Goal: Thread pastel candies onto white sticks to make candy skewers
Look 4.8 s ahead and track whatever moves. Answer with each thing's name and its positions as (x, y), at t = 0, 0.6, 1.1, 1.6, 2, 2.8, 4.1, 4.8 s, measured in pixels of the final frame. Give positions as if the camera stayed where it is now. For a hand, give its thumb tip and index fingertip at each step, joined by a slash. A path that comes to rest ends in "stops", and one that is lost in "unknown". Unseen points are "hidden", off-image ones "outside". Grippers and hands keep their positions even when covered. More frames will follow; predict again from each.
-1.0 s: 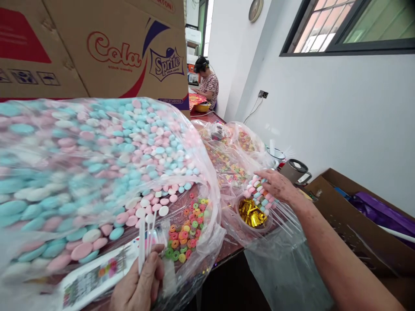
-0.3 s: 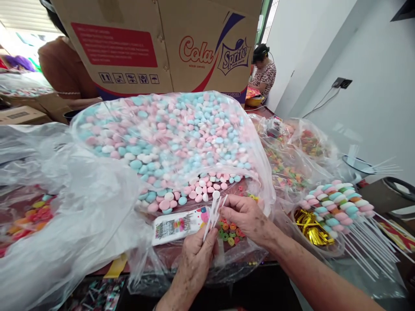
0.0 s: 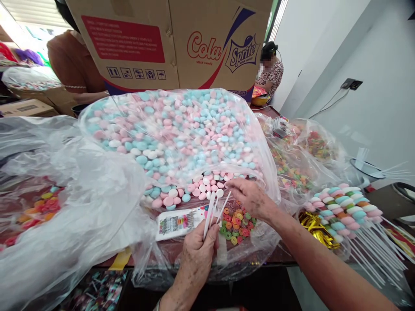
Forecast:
white round candy: hidden (219, 193) (225, 191) (232, 188) (232, 187) (222, 199) hidden hidden
left hand: (216, 226)/(219, 227) (213, 224)/(217, 226) (215, 223)/(217, 233) (218, 225)/(220, 235) (218, 224)/(221, 232) (216, 224)/(219, 231) (217, 230)/(223, 232) (215, 233)/(224, 235)
right hand: (230, 192)/(222, 192) (224, 191)/(222, 189) (220, 194)/(214, 194) (233, 187)/(232, 184) (234, 187)/(231, 183) (226, 202)/(218, 193) unknown

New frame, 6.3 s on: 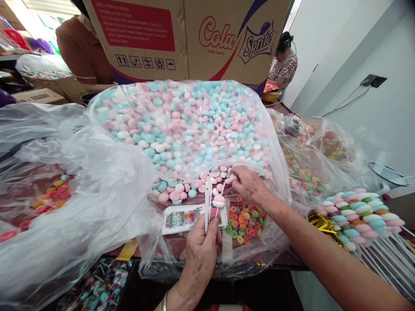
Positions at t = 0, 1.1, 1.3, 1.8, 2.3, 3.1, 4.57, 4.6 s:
bunch of white sticks: (208, 204) (211, 208) (217, 208) (216, 208) (214, 209) (223, 212) (211, 210) (212, 210)
white skewer stick: (220, 199) (222, 200) (227, 202) (226, 201) (226, 201) (233, 205) (221, 204) (222, 204)
white round candy: (219, 204) (221, 204) (225, 206) (224, 205) (224, 205) (232, 210) (219, 209) (220, 209)
pink round candy: (219, 199) (222, 199) (227, 201) (226, 201) (225, 200) (234, 206) (221, 205) (221, 205)
orange gummy ring: hidden hidden hidden hidden hidden (241, 190) (224, 198) (224, 198)
left hand: (216, 219)/(218, 228) (218, 221)/(219, 233) (221, 221)/(224, 232) (221, 221)/(224, 229) (220, 220)/(221, 235) (226, 225)/(229, 232) (218, 221)/(219, 235) (218, 221)/(220, 235)
right hand: (234, 181)/(229, 176) (231, 197)/(225, 198) (232, 187)/(228, 184) (244, 184)/(238, 179) (240, 203)/(236, 204) (245, 193)/(243, 189) (245, 176)/(243, 181) (244, 177)/(243, 182)

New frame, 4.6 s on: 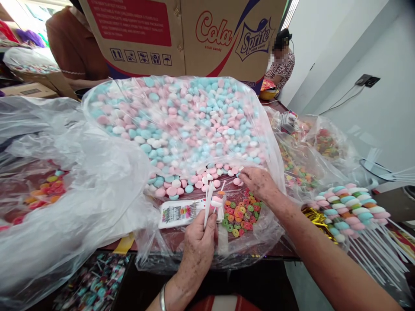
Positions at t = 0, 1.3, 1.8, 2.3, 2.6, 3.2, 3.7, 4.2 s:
bunch of white sticks: (208, 205) (218, 204) (219, 206) (218, 204) (217, 205) (208, 203) stops
white skewer stick: (218, 199) (227, 198) (227, 200) (224, 202) (224, 203) (217, 198) stops
white round candy: (216, 204) (225, 206) (225, 208) (223, 206) (223, 206) (215, 204) stops
pink round candy: (217, 200) (226, 203) (226, 205) (224, 203) (224, 203) (216, 200) stops
pink round candy: (237, 181) (234, 181) (234, 185) (228, 186) (228, 189) (220, 189) (221, 189) (224, 189)
left hand: (214, 215)/(216, 229) (220, 216)/(223, 226) (220, 218)/(223, 228) (219, 217)/(221, 227) (219, 217)/(222, 227) (215, 215)/(217, 225) (214, 216)/(216, 223) (214, 217)/(218, 220)
right hand: (240, 173)/(240, 178) (235, 185)/(231, 176) (240, 187)/(231, 180) (233, 190)/(225, 183) (233, 192)/(222, 188) (236, 190)/(226, 181) (229, 200)/(227, 200) (235, 202)/(232, 203)

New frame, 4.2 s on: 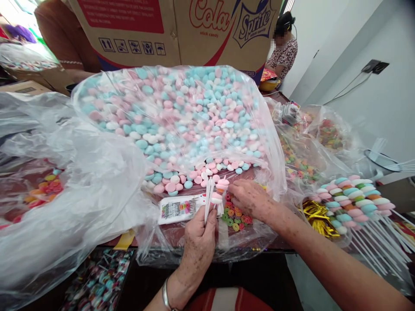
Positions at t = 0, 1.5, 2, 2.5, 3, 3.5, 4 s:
bunch of white sticks: (209, 200) (220, 201) (192, 201) (197, 200) (199, 199) (210, 199) (215, 198)
white skewer stick: (219, 194) (227, 201) (207, 189) (210, 191) (211, 191) (220, 191) (225, 191)
white round candy: (217, 200) (224, 207) (204, 202) (208, 202) (209, 203) (216, 202) (219, 204)
pink round candy: (217, 196) (225, 204) (205, 198) (208, 198) (209, 198) (217, 198) (221, 199)
orange gummy ring: (220, 191) hidden (207, 193) (210, 193) (211, 193) (219, 194) (223, 196)
pink round candy: (222, 184) (231, 198) (208, 186) (212, 187) (214, 187) (221, 188) (226, 190)
yellow-green gummy ring: hidden (234, 190) (208, 178) (213, 179) (214, 179) (223, 181) (228, 183)
pale pink round candy: hidden hidden hidden hidden (222, 174) (230, 171) (232, 175)
left hand: (213, 212)/(217, 215) (220, 215)/(224, 218) (206, 209)/(210, 218) (208, 209)/(211, 220) (209, 210)/(211, 222) (214, 211)/(217, 216) (216, 211)/(220, 219)
right hand: (234, 197)/(231, 197) (234, 198)/(228, 196) (212, 184)/(211, 187) (232, 180)/(225, 180) (224, 175)/(221, 174) (227, 170)/(229, 169) (232, 177)/(232, 171)

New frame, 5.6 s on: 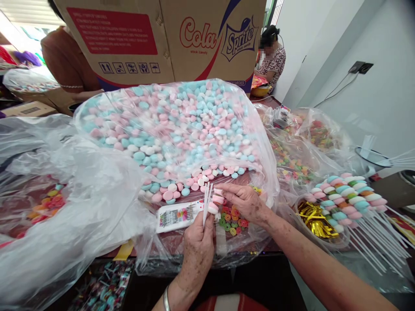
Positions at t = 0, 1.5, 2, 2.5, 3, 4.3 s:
right hand: (222, 194)/(212, 189) (315, 170)/(306, 164) (217, 205)/(219, 212) (189, 192)/(180, 187) (217, 182)/(208, 180) (236, 191)/(228, 191)

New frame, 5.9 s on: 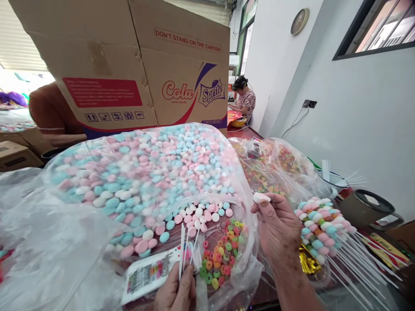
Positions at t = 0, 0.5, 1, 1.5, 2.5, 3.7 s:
white round candy: (261, 198) (266, 182) (235, 203) (229, 215) (221, 234) (221, 234)
right hand: (263, 200)/(264, 197) (268, 183)/(268, 182) (240, 203)/(238, 201) (226, 226)/(220, 228) (225, 211)/(222, 209) (234, 213)/(231, 209)

